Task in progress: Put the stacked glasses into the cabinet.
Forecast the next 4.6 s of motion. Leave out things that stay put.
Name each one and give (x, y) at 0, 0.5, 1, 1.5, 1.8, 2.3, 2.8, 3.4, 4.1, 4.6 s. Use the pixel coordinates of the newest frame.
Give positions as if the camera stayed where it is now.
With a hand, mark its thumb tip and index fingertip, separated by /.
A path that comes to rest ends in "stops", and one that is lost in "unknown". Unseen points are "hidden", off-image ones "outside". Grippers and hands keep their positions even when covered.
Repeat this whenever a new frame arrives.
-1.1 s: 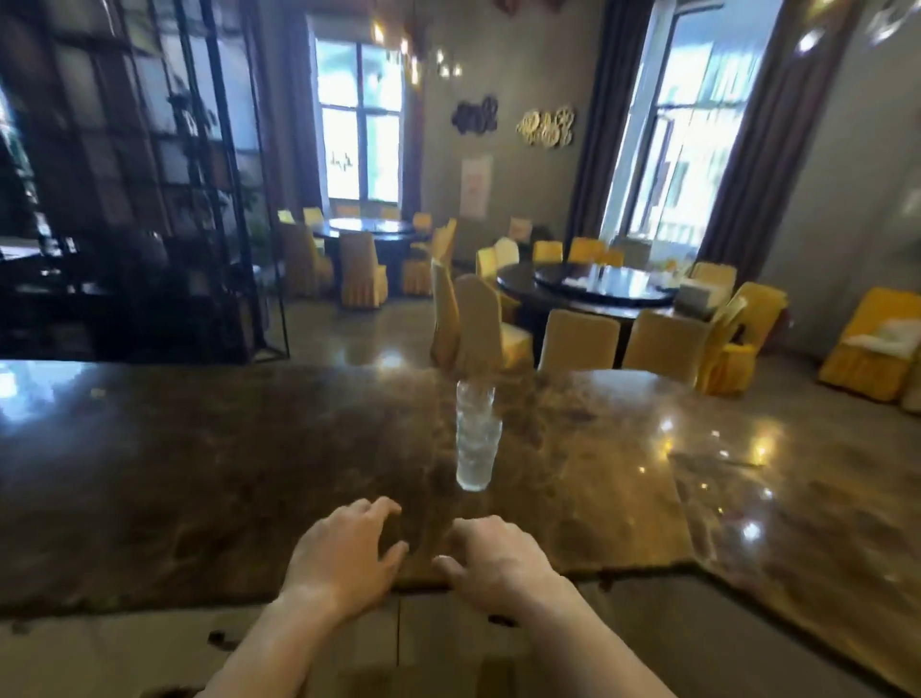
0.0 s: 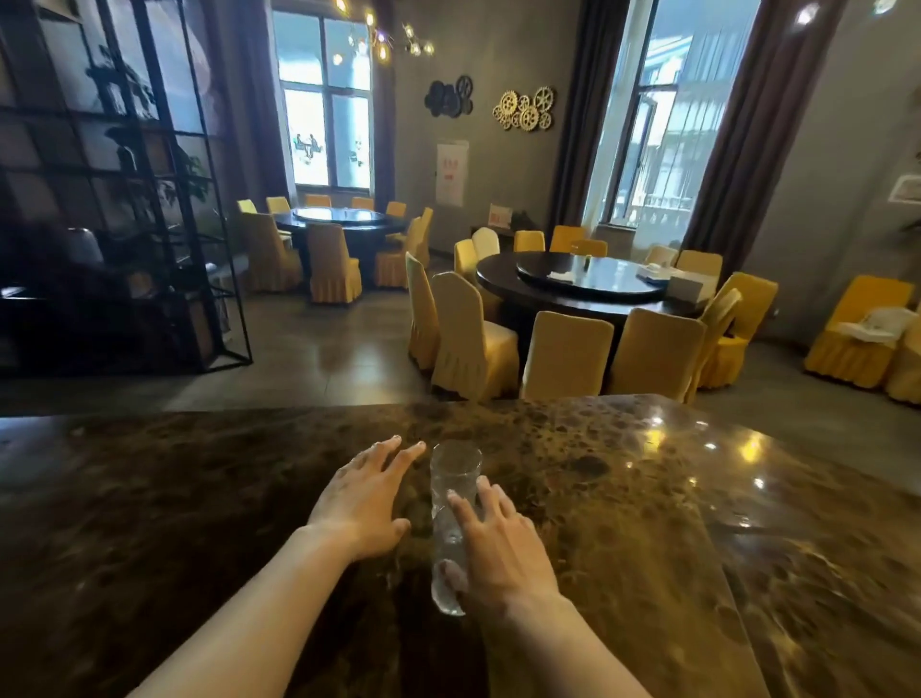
clear drinking glass: (455, 482) (455, 482) (449, 496) outside outside outside outside outside outside outside
clear drinking glass: (452, 568) (446, 546) (458, 582) outside outside outside outside outside outside outside
left hand: (411, 520)/(422, 435) (439, 498)/(499, 449) (446, 514)/(481, 469) outside/(430, 643) outside outside outside outside outside outside
right hand: (442, 560)/(448, 483) (442, 567)/(439, 485) (461, 607)/(444, 506) outside outside outside outside outside outside outside

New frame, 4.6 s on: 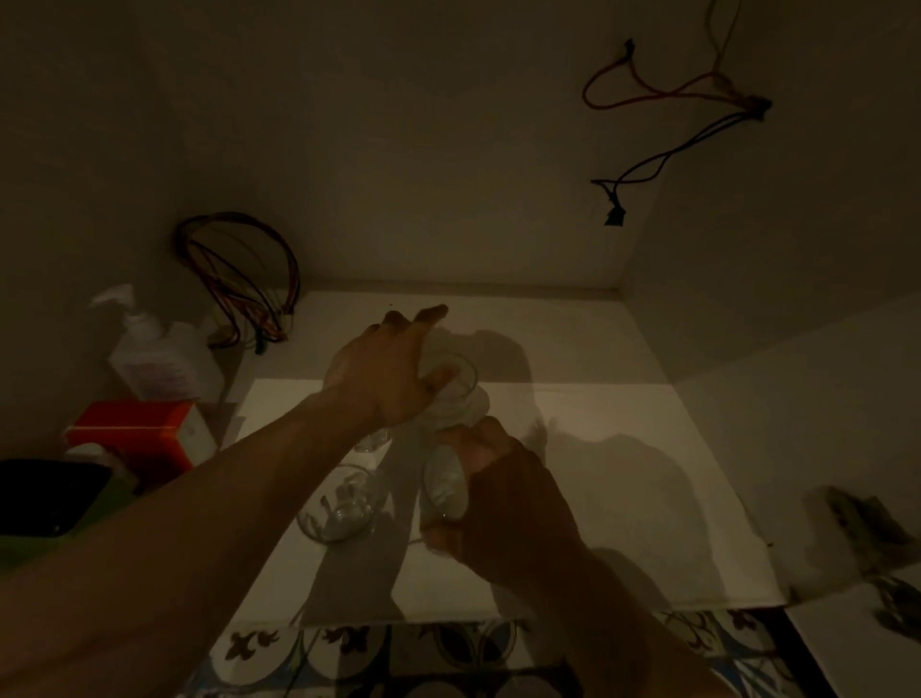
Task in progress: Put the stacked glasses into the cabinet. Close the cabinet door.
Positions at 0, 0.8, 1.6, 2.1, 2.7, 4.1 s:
clear drinking glass: (446, 485) (427, 479) (452, 493) stops
left hand: (458, 365)/(443, 301) (392, 371)/(384, 330) (437, 416)/(415, 357) (628, 438)/(500, 261) unknown
right hand: (419, 520)/(435, 421) (403, 509)/(413, 421) (478, 464)/(501, 418) unknown

